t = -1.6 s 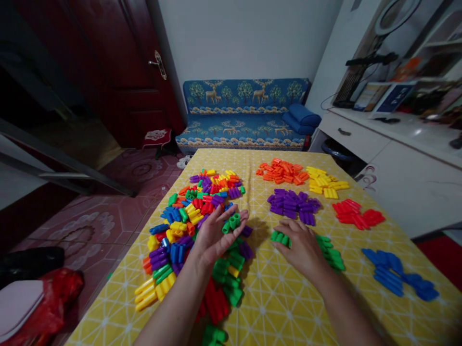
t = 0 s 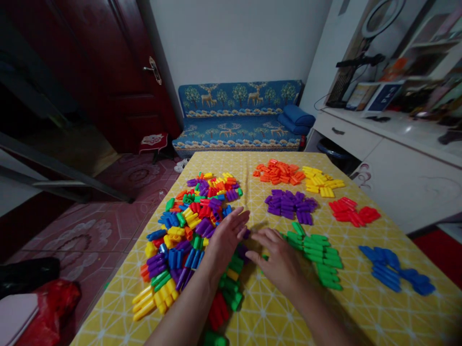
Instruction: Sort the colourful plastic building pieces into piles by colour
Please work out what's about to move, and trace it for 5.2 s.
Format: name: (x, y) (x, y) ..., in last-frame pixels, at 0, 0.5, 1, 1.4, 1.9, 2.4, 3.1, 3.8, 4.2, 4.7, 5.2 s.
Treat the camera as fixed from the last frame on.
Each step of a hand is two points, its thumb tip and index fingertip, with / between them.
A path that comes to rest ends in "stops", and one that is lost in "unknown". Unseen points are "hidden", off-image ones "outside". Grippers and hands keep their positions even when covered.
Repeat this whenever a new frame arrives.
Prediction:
green building piece: (266, 256) (278, 239) (289, 240) (293, 240) (293, 240) (293, 240) hidden hidden hidden hidden hidden
purple building piece: (245, 233) (245, 233) (245, 233) (245, 233) (245, 233) (245, 233) (267, 216) (271, 211) (268, 209) (263, 201) (264, 202)
purple building piece: hidden hidden hidden hidden hidden (230, 210) (244, 213) (267, 195) (268, 194) hidden hidden
left hand: (232, 215)/(243, 209) (254, 245)/(261, 237) (254, 241)/(256, 234) (253, 238)/(255, 229) (216, 219)/(228, 202) (228, 216)/(232, 205) (243, 211)/(245, 208) (265, 194)/(265, 192) (266, 215)/(268, 208) (259, 205)/(261, 199) (199, 202)/(202, 197)
right hand: (252, 248)/(250, 238) (278, 252)/(269, 245) (286, 240)/(282, 233) (258, 228)/(250, 215) (255, 224)/(249, 221) (255, 225)/(249, 222) (264, 215)/(264, 212) (273, 213)/(273, 207) (270, 215)/(270, 204) (268, 219)/(269, 206) (260, 220)/(259, 212)

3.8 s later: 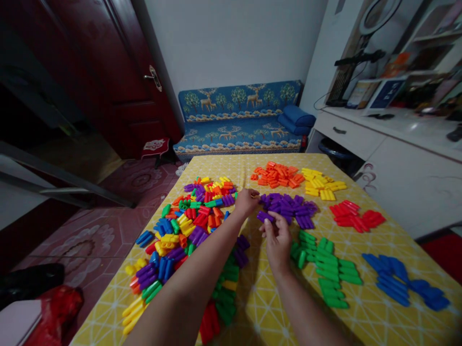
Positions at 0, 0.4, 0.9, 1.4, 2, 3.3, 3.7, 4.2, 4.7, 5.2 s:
purple building piece: (265, 217) (263, 215) (260, 206) (260, 207) (260, 207) hidden hidden hidden hidden hidden
blue building piece: (144, 239) (144, 239) (144, 239) (144, 239) (165, 224) (250, 205) (249, 214) (248, 228) (248, 231) (255, 232)
left hand: (261, 199)/(261, 196) (261, 221)/(263, 214) (255, 210)/(258, 203) (192, 209)/(196, 203) (177, 225)/(172, 212) (230, 226)/(236, 206) (249, 213)/(259, 200) (244, 225)/(255, 221) (228, 228)/(232, 215) (228, 226)/(231, 217)
right hand: (267, 220)/(268, 213) (265, 221)/(266, 210) (263, 225)/(264, 211) (256, 227)/(254, 218) (255, 226)/(253, 219) (255, 226)/(254, 213) (256, 228)/(259, 207) (245, 231)/(249, 212) (248, 228)/(248, 221) (255, 232)/(254, 224)

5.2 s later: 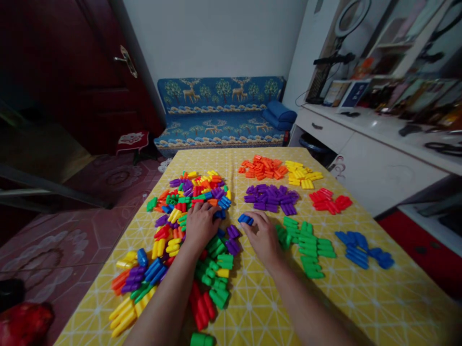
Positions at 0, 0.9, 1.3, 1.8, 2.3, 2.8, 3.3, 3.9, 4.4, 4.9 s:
blue building piece: (245, 220) (356, 236) (351, 234) (351, 234) (351, 234) hidden hidden hidden hidden hidden
purple building piece: (233, 232) (233, 232) (233, 232) (234, 229) (235, 231) (259, 194) hidden hidden hidden hidden
purple building piece: (233, 247) (233, 247) (233, 247) (233, 247) (233, 247) (233, 247) (241, 238) (249, 203) hidden hidden
blue building piece: hidden hidden hidden hidden hidden hidden (210, 212) (210, 211) (224, 226) (234, 225)
left hand: (219, 218)/(221, 209) (219, 218)/(221, 209) (221, 218)/(222, 210) (218, 208)/(220, 203) (205, 203)/(209, 205) (208, 204)/(211, 205) (206, 203)/(207, 216) (207, 204)/(208, 217) (226, 217)/(227, 216) (217, 209)/(222, 199)
right hand: (245, 221)/(244, 214) (351, 236)/(354, 225) (275, 239)/(270, 222) (233, 232)/(226, 218) (235, 234)/(229, 222) (259, 195)/(257, 190) (246, 245)/(238, 235) (245, 222)/(242, 211) (228, 232)/(226, 215) (239, 230)/(236, 211)

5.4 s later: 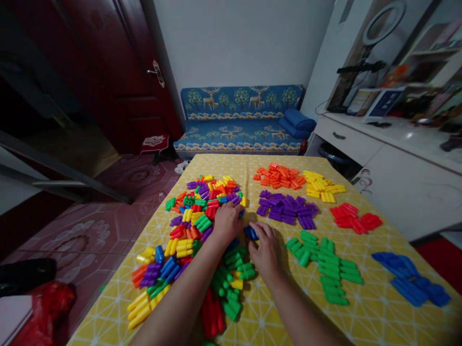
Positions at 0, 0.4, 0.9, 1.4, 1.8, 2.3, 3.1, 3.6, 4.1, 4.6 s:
blue building piece: (250, 233) (250, 237) (368, 253) (373, 263) (373, 263) (373, 263) (373, 263) (373, 263) (373, 263) hidden
blue building piece: (240, 213) (231, 219) (233, 219) (233, 219) (238, 223) (238, 234) (357, 248) stops
purple building piece: hidden hidden hidden hidden hidden hidden (234, 199) (234, 199) (232, 207) (230, 215)
left hand: (239, 217)/(243, 211) (234, 224)/(233, 215) (235, 224)/(234, 214) (235, 225)/(234, 215) (237, 224)/(239, 223) (238, 226)/(236, 234) (236, 224)/(236, 233) (235, 213)/(239, 208) (234, 201)/(239, 195) (229, 224)/(234, 206)
right hand: (255, 240)/(250, 223) (252, 242)/(245, 226) (369, 257)/(367, 239) (308, 255)/(305, 237) (280, 245)/(276, 231) (242, 239)/(235, 223) (304, 246)/(295, 233) (247, 235)/(241, 233) (246, 235)/(240, 233) (247, 231)/(250, 212)

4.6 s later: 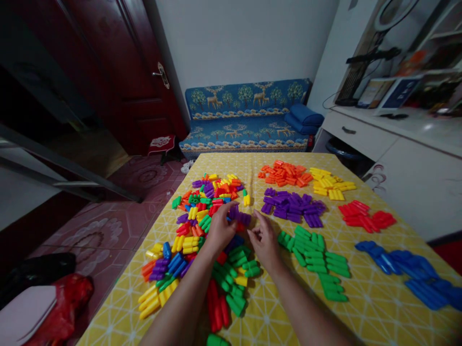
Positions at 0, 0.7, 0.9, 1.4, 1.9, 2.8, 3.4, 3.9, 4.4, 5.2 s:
purple building piece: (234, 212) (237, 213) (238, 213) (268, 190) (270, 194) hidden hidden hidden hidden hidden
purple building piece: (244, 219) (250, 220) (255, 223) (256, 227) (254, 226) (260, 200) stops
yellow building piece: (247, 200) (247, 200) (247, 200) hidden hidden (233, 208) (243, 221) (315, 187) (334, 193) (335, 194)
left hand: (234, 222)/(238, 204) (242, 223)/(247, 218) (239, 216)/(247, 207) (264, 192)/(272, 186) (248, 201)/(258, 191) (237, 213)/(235, 206) (243, 227)/(249, 215) (245, 225)/(248, 219) (244, 224)/(248, 222) (242, 223)/(248, 223)
right hand: (252, 229)/(254, 210) (250, 230)/(250, 213) (256, 225)/(253, 219) (250, 231)/(246, 227) (251, 227)/(249, 222) (258, 225)/(263, 209) (243, 229)/(245, 215) (315, 190)/(319, 185) (353, 166)/(351, 165) (280, 213)/(256, 210)

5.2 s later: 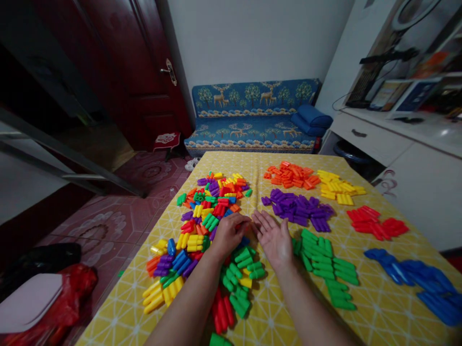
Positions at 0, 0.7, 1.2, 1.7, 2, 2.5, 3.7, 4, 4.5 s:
red building piece: hidden hidden hidden hidden hidden (241, 222) (254, 212) (252, 220) (257, 219)
small green building piece: (248, 192) (251, 196) (253, 198) (264, 211) (274, 221) stops
left hand: (248, 224)/(254, 224) (252, 192)/(247, 176) (249, 205)/(252, 194) (242, 224)/(253, 222) (230, 227)/(239, 219) (234, 218)/(242, 213) (249, 220)/(245, 221) (249, 224)/(246, 217) (235, 213)/(240, 208)
right hand: (287, 215)/(262, 211) (279, 217)/(263, 215) (276, 216)/(262, 215) (274, 219)/(262, 214) (256, 226)/(254, 218) (248, 234)/(244, 219) (262, 220)/(256, 218) (257, 223)/(255, 217) (256, 224)/(254, 222)

